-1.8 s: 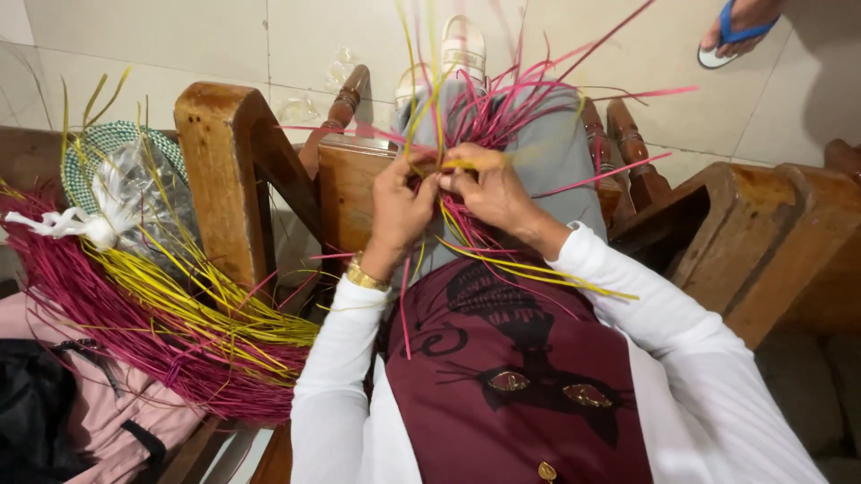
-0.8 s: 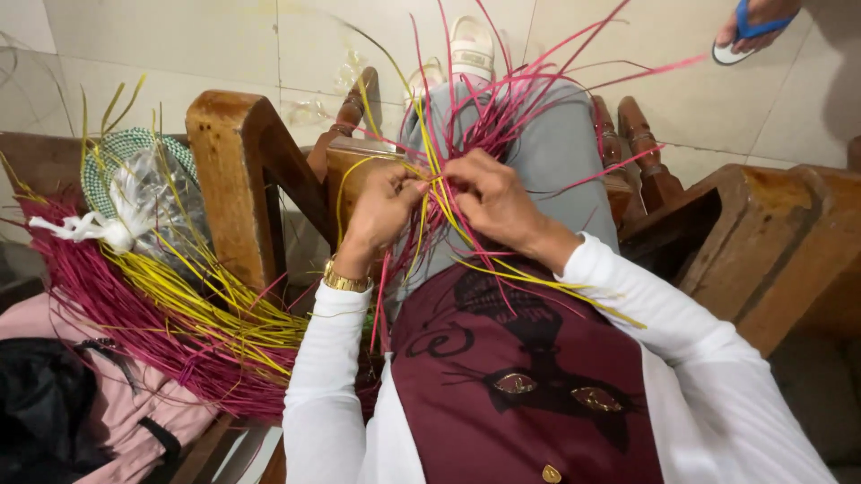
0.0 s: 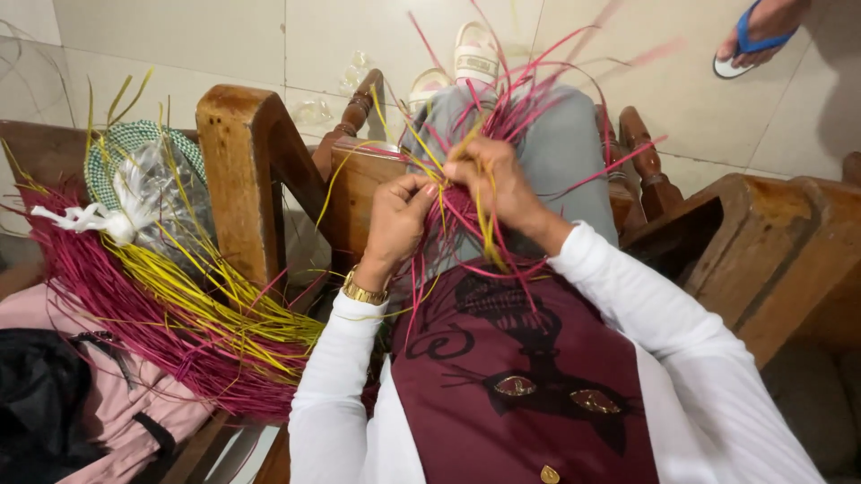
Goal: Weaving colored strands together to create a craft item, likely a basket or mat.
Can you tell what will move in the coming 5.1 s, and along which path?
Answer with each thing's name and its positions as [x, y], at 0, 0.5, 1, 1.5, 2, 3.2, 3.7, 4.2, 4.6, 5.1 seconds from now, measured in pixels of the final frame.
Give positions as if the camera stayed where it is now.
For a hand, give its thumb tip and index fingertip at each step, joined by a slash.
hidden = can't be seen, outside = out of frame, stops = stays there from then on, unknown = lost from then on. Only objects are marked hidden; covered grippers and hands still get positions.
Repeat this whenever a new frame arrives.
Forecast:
pink and yellow woven straw piece: [455, 195] [453, 193] [454, 194] [460, 200] [458, 191] [461, 194] [465, 193] [470, 198] [470, 191] [468, 168]
left hand: [434, 184]/[442, 185] [430, 193]/[439, 189] [429, 194]/[440, 187] [436, 191]/[443, 190] [439, 193]/[445, 192] [447, 185]/[453, 188] [449, 194]/[456, 184] [450, 197]/[453, 199] [454, 183]/[458, 190] [445, 171]/[448, 173]
right hand: [443, 171]/[446, 175] [430, 185]/[429, 178] [431, 186]/[432, 180] [452, 177]/[453, 178] [443, 185]/[451, 178] [461, 195]/[462, 204] [463, 185]/[465, 177] [463, 188]/[459, 188] [459, 166]/[468, 157] [458, 229]/[456, 212]

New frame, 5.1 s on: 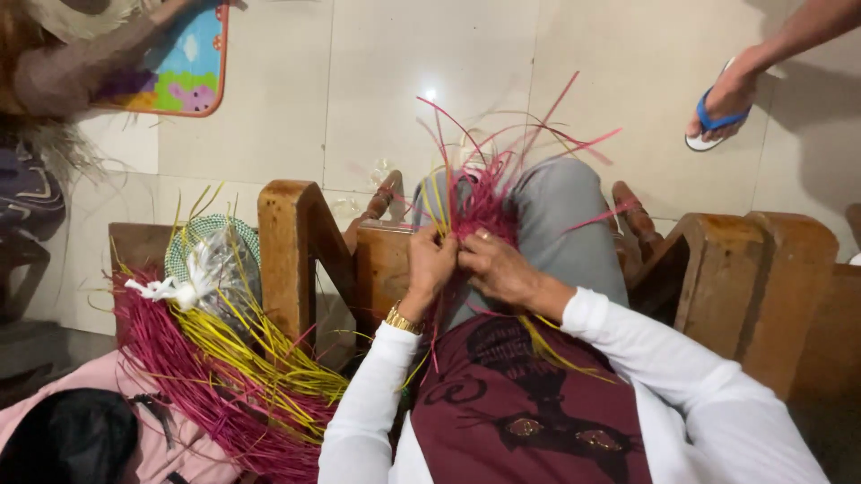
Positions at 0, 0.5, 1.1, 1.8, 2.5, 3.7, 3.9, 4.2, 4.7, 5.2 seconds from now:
pink and yellow woven straw piece: [468, 231] [467, 251] [467, 248] [468, 249] [462, 252] stops
left hand: [449, 235]/[452, 237] [450, 262]/[452, 258] [451, 261]/[454, 258] [452, 263]/[459, 259] [444, 262]/[442, 267] [437, 260]/[445, 264] [441, 262]/[447, 266] [450, 263]/[454, 262] [445, 263]/[452, 263] [447, 261]/[453, 255]
right hand: [464, 283]/[460, 268] [467, 279]/[464, 277] [462, 276]/[469, 276] [457, 271]/[451, 259] [444, 281]/[436, 268] [450, 259]/[449, 261] [459, 275]/[451, 274] [445, 248]/[445, 245] [455, 261]/[449, 264] [455, 259]/[452, 255]

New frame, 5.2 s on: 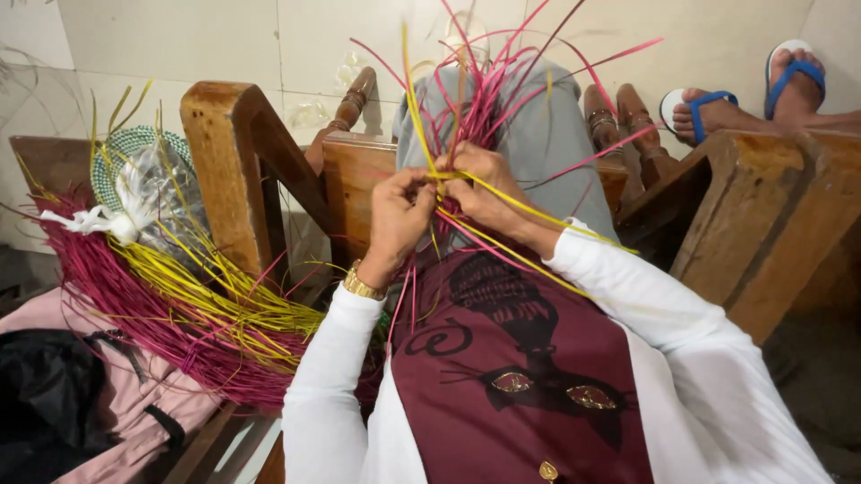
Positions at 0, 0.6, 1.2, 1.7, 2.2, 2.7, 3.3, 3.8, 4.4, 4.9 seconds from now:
pink and yellow woven straw piece: [455, 180] [461, 191] [458, 179] [462, 177] [462, 183] [463, 172] [476, 180] [465, 191] [452, 188] [457, 181]
left hand: [431, 185]/[437, 177] [442, 183]/[445, 180] [436, 182]/[441, 185] [441, 177]/[446, 184] [445, 180]/[448, 178] [441, 182]/[437, 177] [438, 175]/[436, 187] [424, 183]/[425, 190] [421, 183]/[429, 181] [427, 183]/[432, 182]
right hand: [440, 184]/[437, 179] [441, 161]/[442, 159] [449, 187]/[446, 191] [451, 195]/[464, 205] [457, 168]/[454, 167] [452, 207]/[445, 210] [410, 267]/[422, 251] [454, 168]/[447, 139] [432, 185]/[428, 165] [437, 193]/[430, 190]

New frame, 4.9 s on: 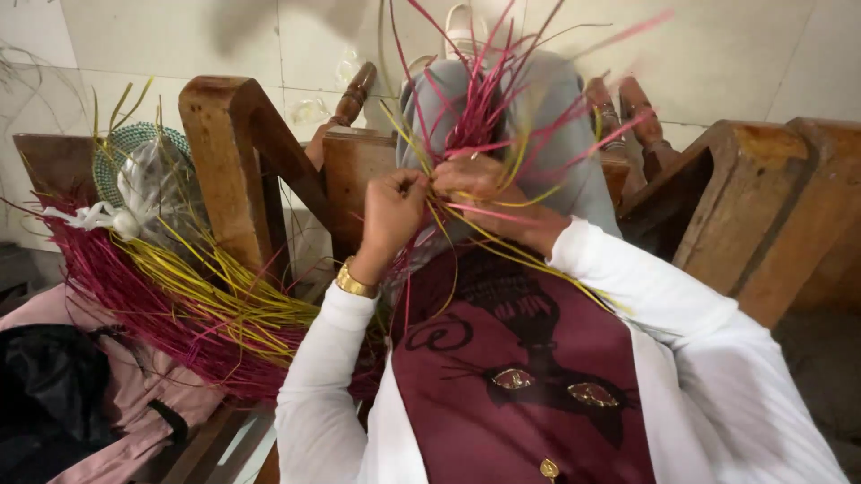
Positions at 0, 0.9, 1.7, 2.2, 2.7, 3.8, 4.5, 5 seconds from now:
pink and yellow woven straw piece: [455, 177] [455, 181] [458, 180] [457, 176] [461, 182] [462, 183] [471, 186] [456, 182]
left hand: [425, 180]/[431, 179] [435, 176]/[443, 180] [440, 175]/[440, 182] [438, 172]/[443, 173] [437, 174]/[440, 171] [451, 174]/[451, 156] [446, 172]/[436, 159] [432, 167]/[434, 174]
right hand: [434, 190]/[428, 187] [443, 171]/[437, 173] [446, 169]/[442, 164] [449, 184]/[449, 186] [455, 155]/[451, 156] [452, 173]/[449, 159] [383, 279]/[388, 277] [462, 177]/[457, 170]

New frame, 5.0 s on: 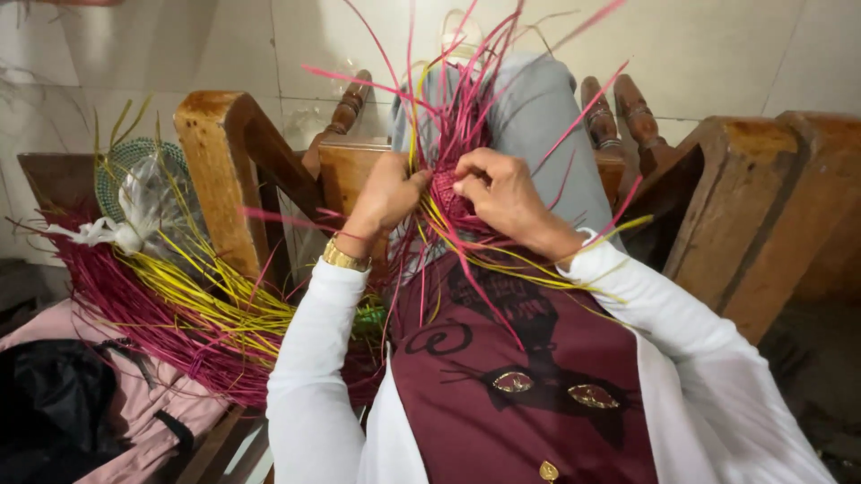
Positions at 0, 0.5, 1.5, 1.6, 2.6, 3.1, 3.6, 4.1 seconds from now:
left hand: [427, 172]/[430, 178] [431, 177]/[435, 181] [440, 189]/[446, 183] [436, 183]/[443, 182] [426, 182]/[420, 188] [422, 181]/[419, 182] [398, 187]/[392, 191] [404, 187]/[395, 186]
right hand: [456, 181]/[451, 174] [441, 175]/[437, 174] [443, 170]/[447, 172] [445, 174]/[453, 175] [437, 203]/[430, 183] [433, 198]/[419, 172] stops

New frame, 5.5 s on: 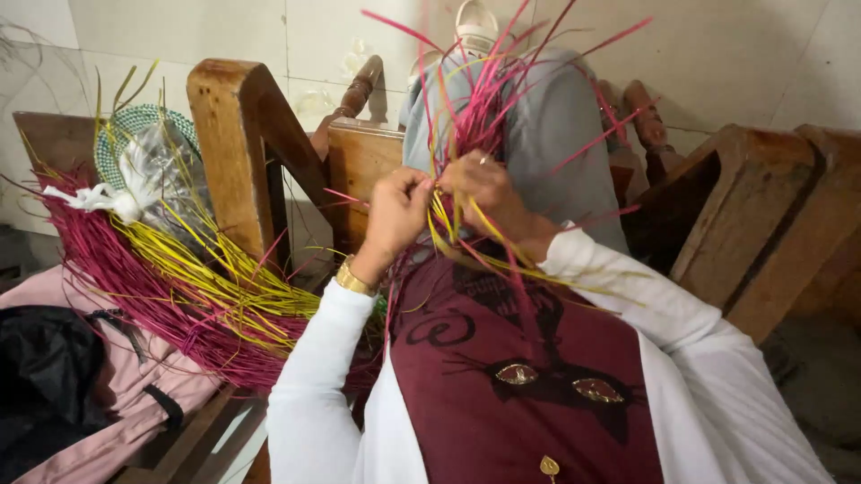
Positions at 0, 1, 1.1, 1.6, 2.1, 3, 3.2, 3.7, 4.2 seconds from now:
pink and yellow woven straw piece: [457, 183] [462, 178] [460, 178] [459, 177] [462, 174] [468, 169] [467, 168] [465, 172] [476, 170]
left hand: [428, 182]/[433, 183] [437, 184]/[439, 183] [437, 184]/[439, 180] [431, 179]/[440, 179] [443, 169]/[447, 180] [405, 132]/[403, 131] [456, 174]/[449, 156] [442, 164]/[446, 156] [446, 152]/[444, 156]
right hand: [444, 182]/[438, 188] [447, 169]/[445, 170] [443, 164]/[442, 165] [437, 202]/[441, 198] [445, 206]/[451, 192] [469, 222]/[471, 216] [452, 219]/[461, 203] [456, 166]/[450, 151] [399, 213]/[401, 218]

